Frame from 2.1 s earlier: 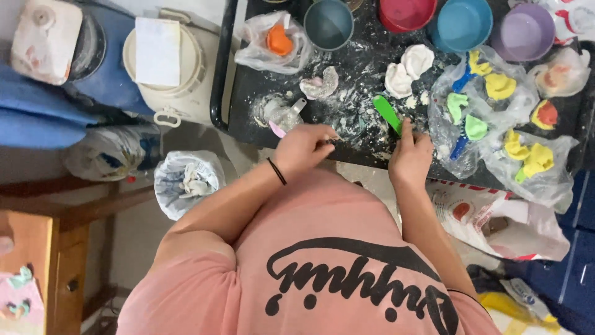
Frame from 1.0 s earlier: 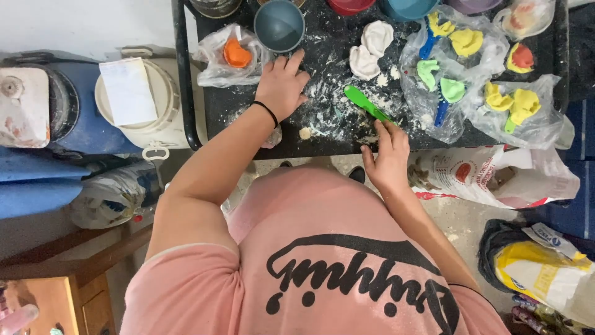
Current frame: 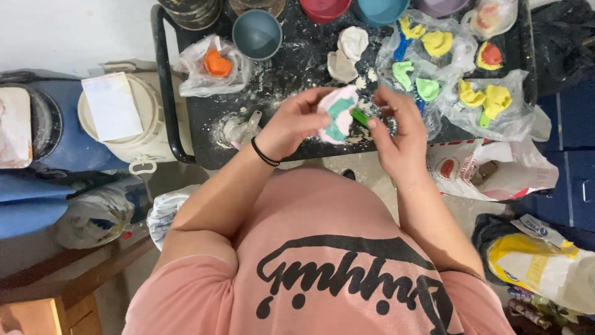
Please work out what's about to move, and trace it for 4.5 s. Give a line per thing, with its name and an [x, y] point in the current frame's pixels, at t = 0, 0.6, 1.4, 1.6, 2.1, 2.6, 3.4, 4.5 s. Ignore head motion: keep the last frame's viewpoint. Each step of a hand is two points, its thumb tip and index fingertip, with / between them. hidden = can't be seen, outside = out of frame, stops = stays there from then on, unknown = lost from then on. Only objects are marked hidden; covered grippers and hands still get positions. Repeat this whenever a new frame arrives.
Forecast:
pale pink dental impression in metal tray: [337, 113] [377, 124] [399, 100] [402, 102] [407, 115] [410, 116] [401, 115] [422, 114]
teal dental cast: [337, 115] [372, 131] [394, 110] [396, 112] [404, 123] [404, 125] [395, 125] [409, 118]
left hand: [332, 118]/[340, 95] [370, 139]/[378, 103] [386, 129]/[390, 80] [389, 130]/[393, 83] [390, 130]/[400, 94] [393, 128]/[402, 94] [393, 133]/[395, 100] [409, 121]/[406, 106]
right hand: [369, 120]/[379, 92] [384, 109]/[385, 99] [391, 119]/[415, 79] [394, 120]/[419, 83] [395, 130]/[423, 90] [396, 134]/[416, 101] [407, 122]/[414, 104] [416, 130]/[420, 100]

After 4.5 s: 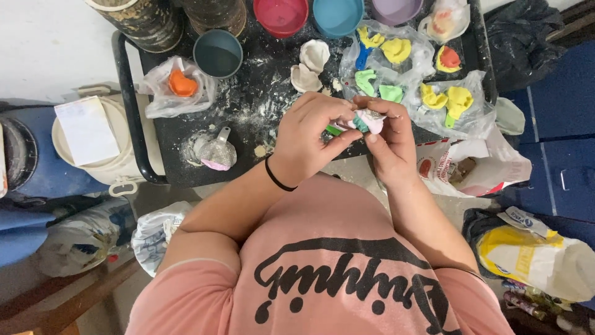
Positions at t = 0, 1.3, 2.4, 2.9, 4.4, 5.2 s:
pale pink dental impression in metal tray: [364, 120] [360, 124] [357, 126] [356, 128] [359, 120] [352, 127]
left hand: [360, 127]/[352, 112] [362, 136]/[344, 105] [363, 139]/[340, 114] [362, 142]/[340, 117] [361, 139]/[345, 79] [351, 130]/[355, 104]
right hand: [369, 135]/[371, 105] [379, 119]/[369, 109] [371, 114]/[363, 116] [370, 114]/[362, 117] [402, 116]/[379, 106] [359, 118]/[360, 98]

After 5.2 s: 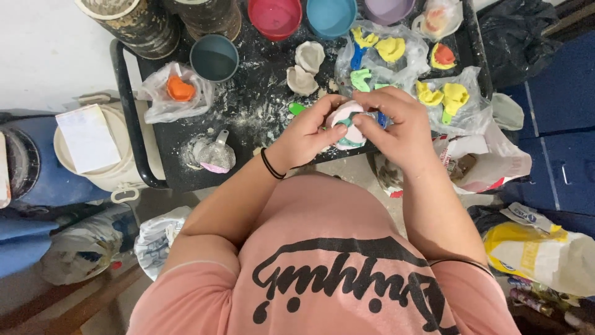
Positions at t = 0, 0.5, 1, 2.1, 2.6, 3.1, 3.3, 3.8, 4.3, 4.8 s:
pale pink dental impression in metal tray: [348, 125] [351, 135] [353, 141] [342, 148] [369, 130] [404, 139] [413, 149] [404, 136] [413, 140] [423, 149]
teal dental cast: [345, 127] [349, 138] [347, 142] [334, 154] [364, 134] [403, 135] [412, 148] [404, 143] [408, 149] [422, 157]
left hand: [346, 128]/[350, 102] [346, 134]/[353, 115] [350, 135]/[362, 120] [352, 136]/[349, 134] [378, 125]/[374, 124] [408, 147]/[415, 123] [413, 153]/[423, 129] [410, 151]/[416, 122] [414, 155]/[425, 124] [426, 163]/[438, 133]
right hand: [354, 116]/[354, 96] [361, 116]/[359, 112] [371, 118]/[371, 121] [372, 138]/[378, 134] [521, 123]/[518, 121] [506, 128]/[507, 121] [432, 138]/[438, 123] [417, 135]/[418, 124] [433, 132]/[431, 133] [456, 141]/[454, 138]

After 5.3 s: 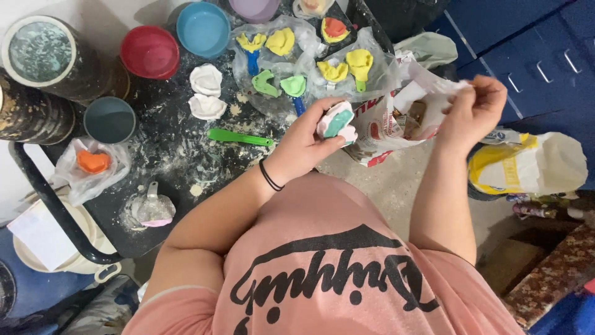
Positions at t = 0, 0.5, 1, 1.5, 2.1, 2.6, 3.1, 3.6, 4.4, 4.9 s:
pale pink dental impression in metal tray: [337, 123] [311, 118] [250, 139] [227, 149] [228, 149] [214, 128] [220, 137] [219, 136] [224, 133] [225, 132]
teal dental cast: [337, 122] [311, 119] [259, 135] [235, 145] [238, 147] [218, 138] [223, 147] [221, 147] [225, 143] [227, 139]
left hand: [344, 139]/[347, 102] [315, 135]/[310, 96] [265, 149]/[248, 114] [249, 158]/[229, 128] [250, 164]/[230, 130] [237, 151]/[200, 117] [238, 148]/[208, 120] [242, 153]/[190, 113] [255, 147]/[185, 111] [248, 141]/[194, 107]
right hand: [469, 91]/[470, 83] [349, 110]/[346, 104] [263, 150]/[245, 126] [235, 163]/[217, 138] [248, 163]/[229, 139] [259, 109]/[256, 102] [241, 144]/[235, 112] [243, 146]/[241, 117] [245, 140]/[251, 116] [246, 142]/[261, 119]

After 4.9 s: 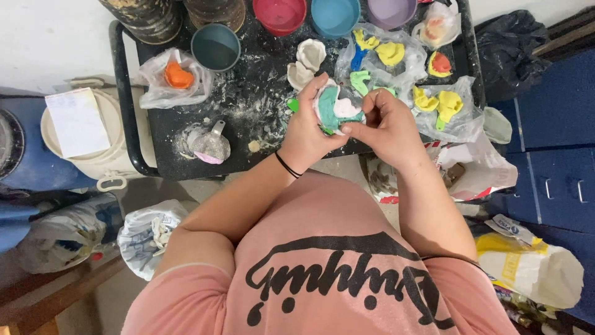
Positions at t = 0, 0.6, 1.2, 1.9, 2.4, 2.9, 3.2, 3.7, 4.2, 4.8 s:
teal dental cast: [330, 115] [336, 118] [339, 115] [344, 102] [344, 102] [347, 107] stops
left hand: [351, 125]/[323, 73] [352, 130]/[331, 77] [358, 129]/[333, 73] [348, 127]/[330, 69] [342, 128]/[328, 74] [349, 133]/[333, 81] [349, 136]/[336, 84] [340, 143]/[334, 89] [346, 138]/[331, 90] [347, 138]/[332, 89]
right hand: [344, 126]/[367, 113] [351, 133]/[373, 119] [353, 128]/[375, 114] [352, 117]/[355, 112] [351, 121]/[366, 119] [355, 125]/[367, 127] [355, 129]/[369, 129] [355, 129]/[370, 124] [353, 133]/[366, 124] [353, 133]/[364, 120]

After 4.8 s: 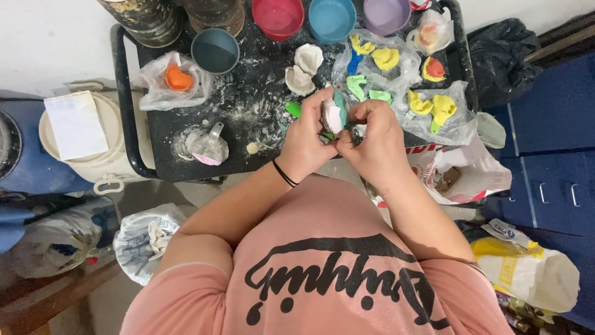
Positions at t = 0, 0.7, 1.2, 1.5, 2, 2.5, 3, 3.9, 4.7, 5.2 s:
pale pink dental impression in metal tray: [332, 115] [332, 118] [328, 122] [327, 122] [329, 117] [323, 123] [327, 117] [329, 94] stops
teal dental cast: [341, 109] [343, 110] [340, 113] [339, 111] [354, 110] [422, 93] [422, 104] [414, 146] [345, 116] [325, 117]
left hand: [344, 137]/[329, 89] [337, 143]/[329, 93] [339, 140]/[324, 92] [340, 143]/[325, 93] [340, 140]/[320, 88] [333, 147]/[308, 88] [335, 145]/[312, 75] [329, 121]/[324, 72] [328, 117]/[327, 107] [312, 116]/[318, 107]
right hand: [349, 132]/[360, 118] [353, 131]/[365, 111] [344, 135]/[360, 117] [343, 134]/[362, 121] [371, 118]/[385, 110] [420, 108]/[443, 63] [443, 117]/[436, 78] [445, 149]/[425, 126] [391, 134]/[369, 96] [339, 132]/[350, 100]

